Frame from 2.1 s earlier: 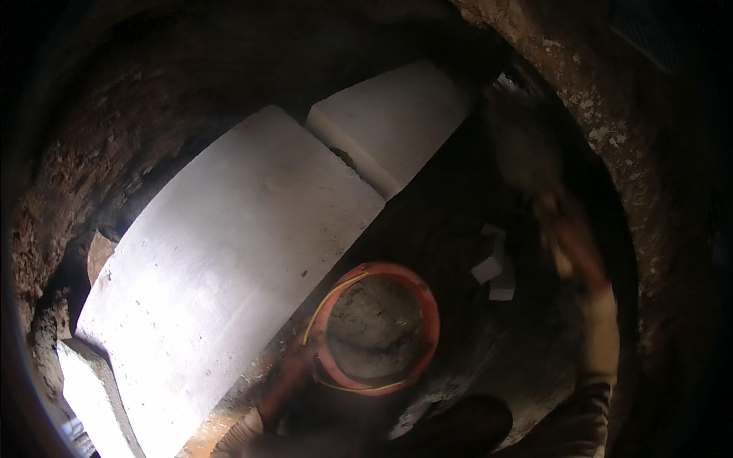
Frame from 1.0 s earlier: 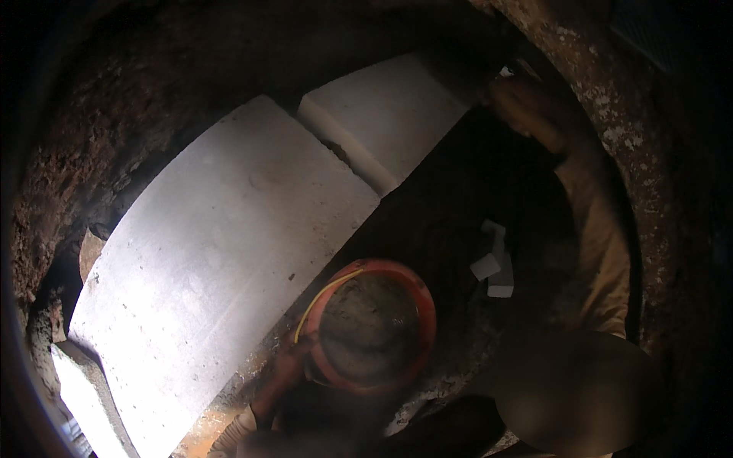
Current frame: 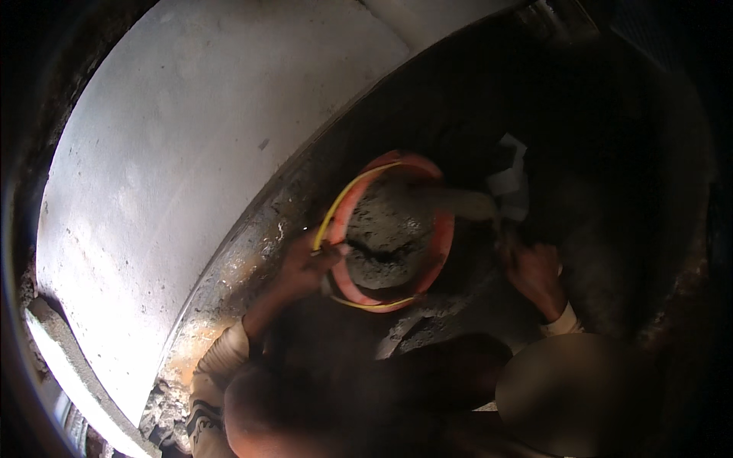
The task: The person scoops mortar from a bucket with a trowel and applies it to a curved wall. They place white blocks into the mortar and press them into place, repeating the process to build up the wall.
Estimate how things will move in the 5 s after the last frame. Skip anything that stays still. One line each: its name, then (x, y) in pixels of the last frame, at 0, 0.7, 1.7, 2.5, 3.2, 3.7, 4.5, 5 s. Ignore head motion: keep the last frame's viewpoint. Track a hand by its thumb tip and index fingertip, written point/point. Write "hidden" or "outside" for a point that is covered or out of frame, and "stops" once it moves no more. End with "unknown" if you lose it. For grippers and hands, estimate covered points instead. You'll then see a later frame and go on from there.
wooden-handled trowel: (487, 212) (412, 256) (584, 23) (541, 7) (420, 239) (409, 273) (581, 17) (564, 11)
left hand: (342, 249)/(343, 235) (346, 243)/(348, 229) (312, 232)/(317, 222) (315, 229)/(320, 219) (346, 239)/(345, 216) (326, 233)/(327, 216) (314, 229)/(320, 222) (313, 230)/(319, 216)
right hand: (505, 257)/(510, 238) (429, 270)/(425, 257) (582, 45)/(588, 30) (595, 35)/(573, 46) (444, 258)/(439, 250) (436, 283)/(431, 278) (591, 42)/(590, 21) (570, 14)/(572, 11)

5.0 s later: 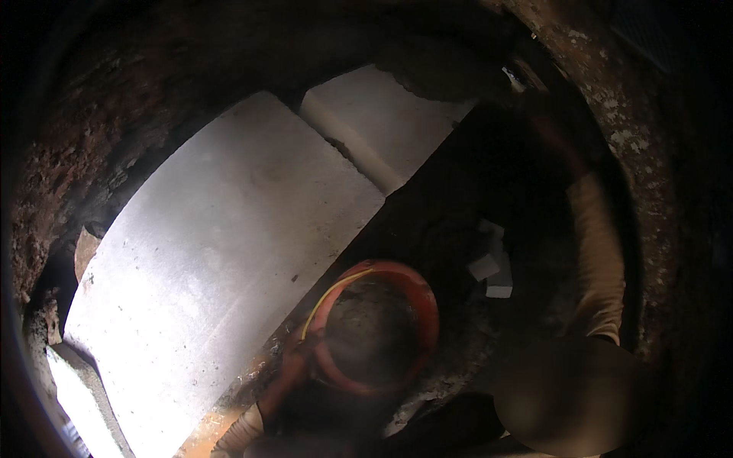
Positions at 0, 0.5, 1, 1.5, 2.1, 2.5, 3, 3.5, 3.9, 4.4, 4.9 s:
wooden-handled trowel: (513, 108) (498, 110) (493, 132) (449, 283) (400, 351) stops
small white block: (483, 267) (483, 267) (483, 267) (483, 267) (483, 270) (499, 248) (479, 92) (466, 69) (468, 68) (464, 61) (466, 62)
left hand: (321, 331)/(325, 319) (320, 331)/(321, 325) (320, 331)/(323, 325) (314, 336)/(317, 326) (310, 334)/(312, 330) (310, 333)/(315, 326) (312, 333)/(317, 325) (319, 333)/(322, 326) stops
right hand: (520, 104)/(522, 98) (512, 116)/(520, 136) (500, 144)/(492, 143) (482, 295)/(476, 294) (496, 259)/(508, 261) (518, 244)/(508, 243) (524, 98)/(505, 91) (503, 64)/(494, 70) (488, 77)/(503, 67) (461, 72)/(497, 65) (486, 77)/(513, 44)

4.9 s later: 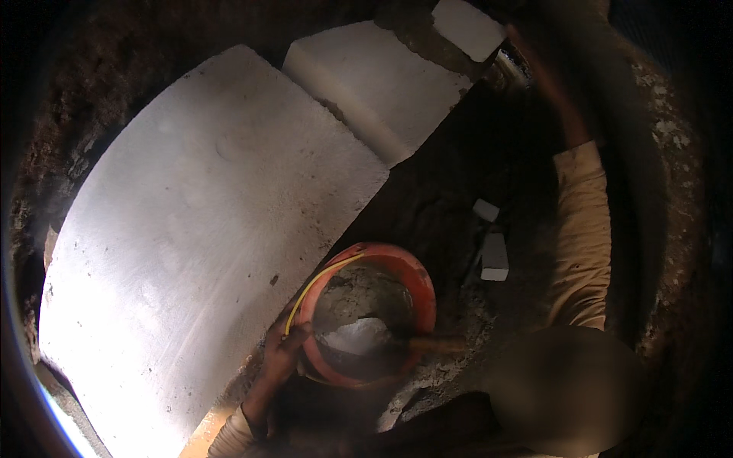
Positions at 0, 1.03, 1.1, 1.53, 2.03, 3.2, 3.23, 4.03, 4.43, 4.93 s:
wooden-handled trowel: (393, 339) (393, 339) (393, 339) (393, 339) (393, 339) (393, 339) (393, 339) (393, 339) (393, 339) (409, 334)
left hand: (306, 325)/(307, 309) (303, 329)/(302, 310) (302, 328)/(301, 309) (303, 330)/(304, 313) (306, 330)/(306, 313) (313, 328)/(315, 314) (313, 328)/(315, 313) (300, 328)/(302, 311) (292, 325)/(296, 314) (289, 325)/(292, 320)
right hand: (495, 43)/(524, 14) (475, 67)/(485, 17) (472, 69)/(477, 16) (475, 71)/(463, 14) (506, 43)/(510, 11) (483, 30)/(486, 9) (483, 30)/(486, 9) (462, 288)/(463, 266) (470, 276)/(474, 270) (441, 365)/(438, 336)

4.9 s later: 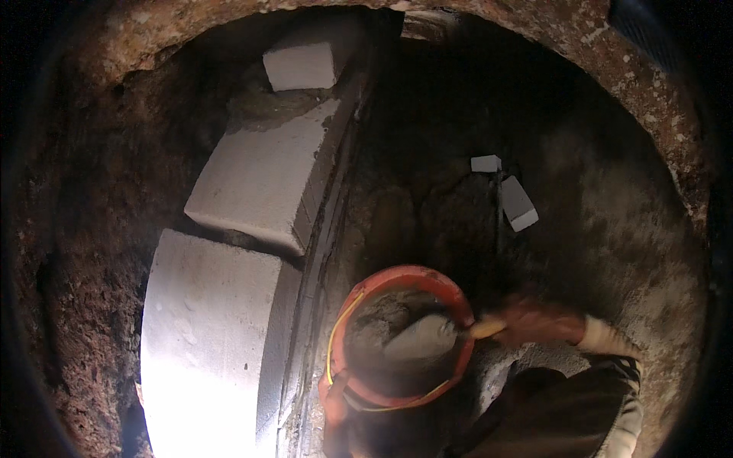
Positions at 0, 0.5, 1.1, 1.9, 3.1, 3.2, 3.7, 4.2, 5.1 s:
wooden-handled trowel: (451, 333) (428, 98) (378, 114) (482, 172) (439, 348) (445, 354) (444, 347) (447, 320) (423, 163)
left hand: (343, 372)/(346, 367) (339, 373)/(340, 369) (341, 369)/(342, 368) (340, 368)/(342, 362) (366, 368)/(367, 363) (359, 365)/(362, 358) (343, 369)/(347, 364) (340, 367)/(339, 364) (338, 372)/(336, 367)
right hand: (494, 349)/(482, 322) (428, 108)/(424, 122) (373, 141)/(373, 148) (477, 167)/(466, 160) (461, 365)/(455, 361) (469, 367)/(458, 363) (475, 350)/(469, 365) (485, 342)/(459, 352) (403, 200)/(402, 188)

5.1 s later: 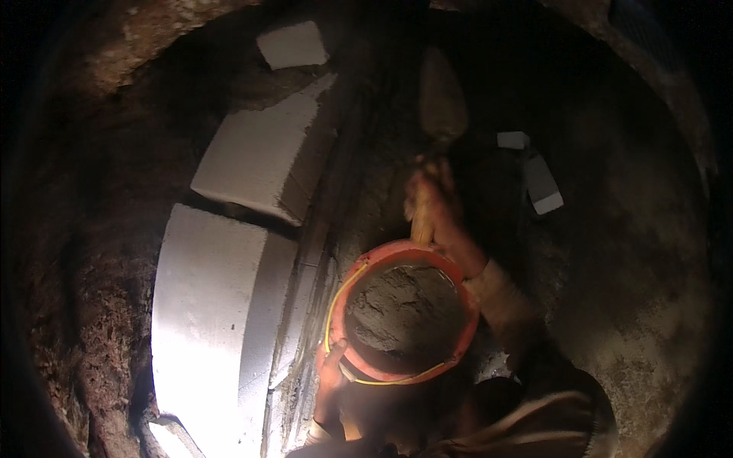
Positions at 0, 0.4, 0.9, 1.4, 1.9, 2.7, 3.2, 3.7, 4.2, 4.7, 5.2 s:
wooden-handled trowel: (440, 137) (388, 99) (388, 154) (375, 167) (423, 139) (356, 187) (384, 116) (386, 144) (358, 197) (394, 114) (409, 115)
left hand: (343, 340)/(342, 334) (345, 341)/(344, 332) (348, 337)/(348, 329) (347, 333)/(353, 328) (343, 339)/(351, 330) (350, 333)/(355, 328) (354, 336)/(358, 329) (352, 338)/(357, 333) (351, 342)/(357, 334) (354, 337)/(359, 328) (355, 336)/(360, 322)
right hand: (415, 173)/(417, 162) (376, 104)/(375, 111) (422, 171)/(393, 168) (384, 206)/(371, 178) (431, 153)/(419, 151) (368, 188)/(354, 219) (395, 120)/(380, 122) (393, 147)/(391, 165) (382, 202)/(369, 225) (400, 114)/(387, 118) (427, 119)/(411, 121)

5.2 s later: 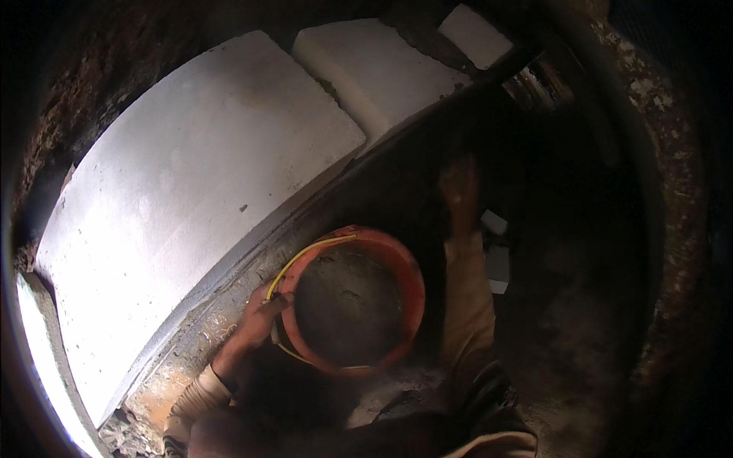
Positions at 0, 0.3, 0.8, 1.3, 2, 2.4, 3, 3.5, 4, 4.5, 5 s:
orange mortar bucket with yellow handle: (350, 300) (347, 303) (351, 300) (350, 300) (348, 299) (351, 300) (376, 317) (386, 320) (381, 315) stops
wooden-handled trowel: (459, 149) (439, 163) (405, 331) (417, 294) (384, 323) (384, 325) (410, 337) (410, 329) (411, 322) (411, 316) (415, 336)
left hand: (289, 299)/(298, 288) (288, 300)/(298, 291) (285, 299)/(292, 297) (281, 296)/(288, 289) (283, 297)/(289, 291) (284, 298)/(289, 293) (334, 331)/(334, 318) (347, 332)/(350, 318) (331, 323)/(334, 311) (340, 325)/(343, 315) (334, 320)/(338, 309)
right hand: (471, 163)/(456, 154) (457, 176)/(431, 183) (427, 357)/(431, 338) (434, 332)/(434, 307) (408, 357)/(405, 349) (404, 362)/(391, 351) (435, 357)/(433, 341) (394, 350)/(386, 350) (412, 366)/(415, 355) (411, 353)/(404, 334) (424, 367)/(429, 350)

